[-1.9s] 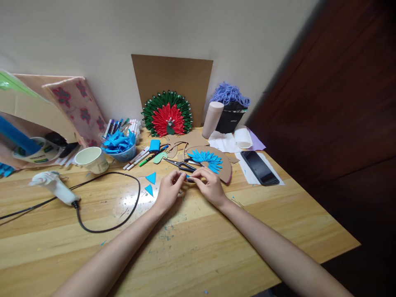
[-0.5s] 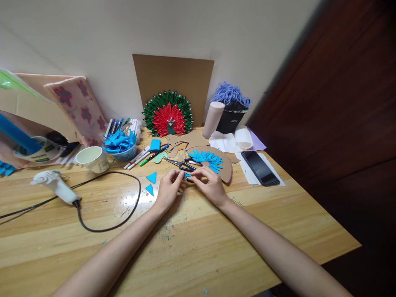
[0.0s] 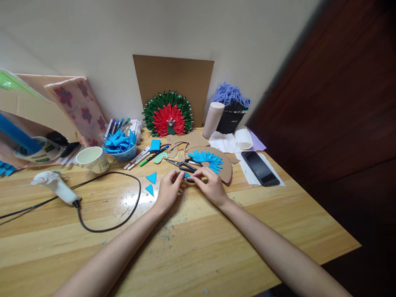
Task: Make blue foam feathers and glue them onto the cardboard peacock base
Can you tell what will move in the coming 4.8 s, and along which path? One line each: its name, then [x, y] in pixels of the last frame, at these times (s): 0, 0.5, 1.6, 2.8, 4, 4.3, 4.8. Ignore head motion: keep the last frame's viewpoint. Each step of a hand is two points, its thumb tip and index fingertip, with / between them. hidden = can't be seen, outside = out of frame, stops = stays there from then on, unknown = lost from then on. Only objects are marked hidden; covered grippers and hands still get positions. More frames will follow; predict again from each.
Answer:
folded blue foam feather: [187, 176] [181, 171] [187, 174] [187, 176] [122, 213] [14, 221] [6, 202]
white hot glue gun: [58, 186] [58, 186] [58, 186] [58, 186] [58, 186] [58, 186] [50, 193]
left hand: [185, 173]/[185, 178] [179, 169]/[179, 174] [185, 172]/[185, 178] [186, 174]/[186, 181] [117, 209]/[119, 218] [1, 221]/[17, 225] outside/[13, 204]
right hand: [192, 177]/[192, 178] [196, 173]/[193, 174] [193, 175]/[192, 176] [193, 176]/[191, 177] [188, 183]/[187, 183] [136, 202]/[134, 205] [46, 204]/[48, 202]

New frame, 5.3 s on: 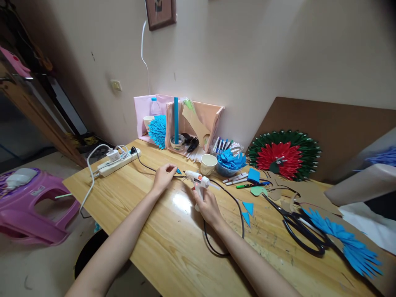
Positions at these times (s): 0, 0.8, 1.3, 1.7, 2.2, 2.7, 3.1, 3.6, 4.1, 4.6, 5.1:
folded blue foam feather: [178, 171] [179, 172] [180, 173] [180, 173] [179, 173] [178, 171] [172, 165] [166, 160] [233, 188] [269, 207] [308, 227]
white hot glue gun: [198, 181] [197, 183] [197, 182] [197, 182] [198, 182] [198, 182] [197, 180] [184, 170] stops
left hand: [178, 168]/[178, 170] [179, 169]/[179, 171] [179, 170]/[179, 171] [179, 170]/[179, 170] [179, 169]/[179, 171] [178, 168]/[178, 170] [171, 161]/[170, 162] [163, 158]/[162, 158] [228, 190]/[230, 186] [315, 234]/[313, 233] [309, 223]/[302, 224]
right hand: [194, 191]/[190, 188] [193, 193]/[189, 189] [193, 193]/[189, 185] [193, 193]/[189, 188] [193, 193]/[189, 187] [193, 192]/[189, 187] [192, 189]/[190, 187] [181, 182]/[185, 176] outside/[386, 250] outside outside

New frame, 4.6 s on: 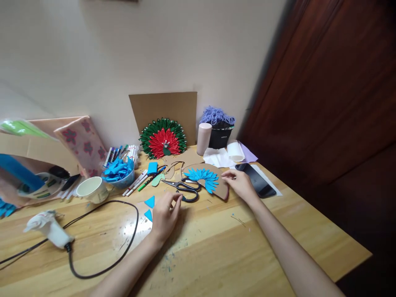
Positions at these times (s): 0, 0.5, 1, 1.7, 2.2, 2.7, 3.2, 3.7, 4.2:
folded blue foam feather: [147, 205] [180, 195] [176, 191] [166, 179] [178, 189] [183, 198] [179, 198] [180, 200] [182, 197]
cardboard fan base with blue feathers: [205, 177] [205, 177] [205, 173] [195, 185] [199, 226] [190, 231] stops
left hand: [181, 199]/[183, 197] [178, 193]/[179, 195] [172, 188]/[173, 188] [162, 178]/[164, 177] [173, 190]/[175, 187] [180, 197]/[181, 197] [176, 197]/[176, 195] [178, 194]/[180, 194] [180, 191]/[181, 192]
right hand: [224, 178]/[222, 177] [230, 176]/[229, 180] [222, 175]/[223, 175] [214, 182]/[211, 181] [203, 188]/[198, 189] [195, 192]/[191, 193] [191, 205]/[190, 203] [188, 202]/[189, 203] [189, 201]/[188, 201]

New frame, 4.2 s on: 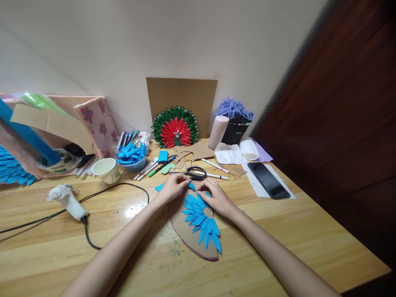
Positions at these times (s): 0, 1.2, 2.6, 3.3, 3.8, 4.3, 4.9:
left hand: [190, 181]/[191, 182] [190, 182]/[191, 183] [194, 187]/[194, 188] [194, 189]/[195, 190] [194, 192]/[195, 190] [196, 193]/[195, 191] [196, 195]/[195, 190]

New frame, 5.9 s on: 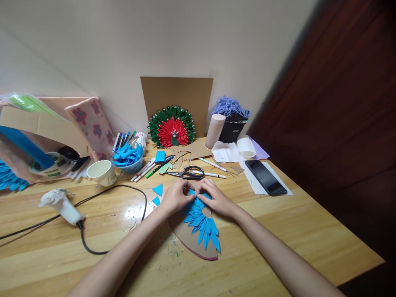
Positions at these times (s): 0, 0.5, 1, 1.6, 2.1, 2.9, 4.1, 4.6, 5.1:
cardboard fan base with blue feathers: [196, 220] [196, 220] [195, 220] [196, 219] [200, 165] [182, 155] [188, 159] stops
left hand: [195, 194]/[193, 191] [190, 189]/[192, 187] [169, 160]/[167, 168] [181, 192]/[179, 190] [185, 171]/[182, 178] [170, 164]/[165, 167] [173, 166]/[169, 172] stops
right hand: [198, 195]/[198, 196] [199, 195]/[194, 194] [198, 196]/[194, 195] [206, 183]/[204, 180] [224, 169]/[224, 168] [219, 177]/[219, 173] [219, 176]/[218, 175] [222, 171]/[218, 173] [220, 175]/[218, 175]

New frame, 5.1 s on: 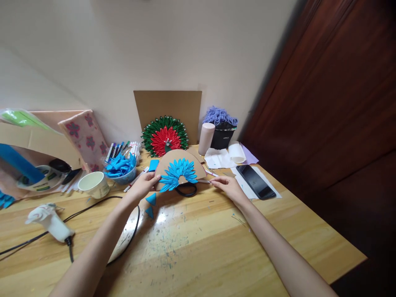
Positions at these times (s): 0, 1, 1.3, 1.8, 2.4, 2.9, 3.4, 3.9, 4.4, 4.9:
cardboard fan base with blue feathers: [179, 169] [189, 178] [196, 172] [194, 177] stops
blue foam triangle: [152, 199] [152, 199] [152, 199] [154, 199] [194, 204] stops
left hand: [166, 176]/[160, 183] [172, 180]/[170, 187] [160, 184]/[158, 185] [157, 199]/[153, 197] [197, 201]/[197, 207] [193, 202]/[196, 208] [192, 200]/[197, 202] [193, 201]/[194, 198] [193, 204]/[197, 202] [193, 203]/[196, 202]
right hand: [211, 182]/[210, 182] [211, 180]/[208, 181] [216, 176]/[214, 177] [221, 174]/[221, 168] [196, 198]/[193, 199] [196, 201]/[191, 201] [196, 201]/[190, 199] [197, 198]/[196, 201] [196, 200]/[196, 202] [197, 201]/[194, 199]

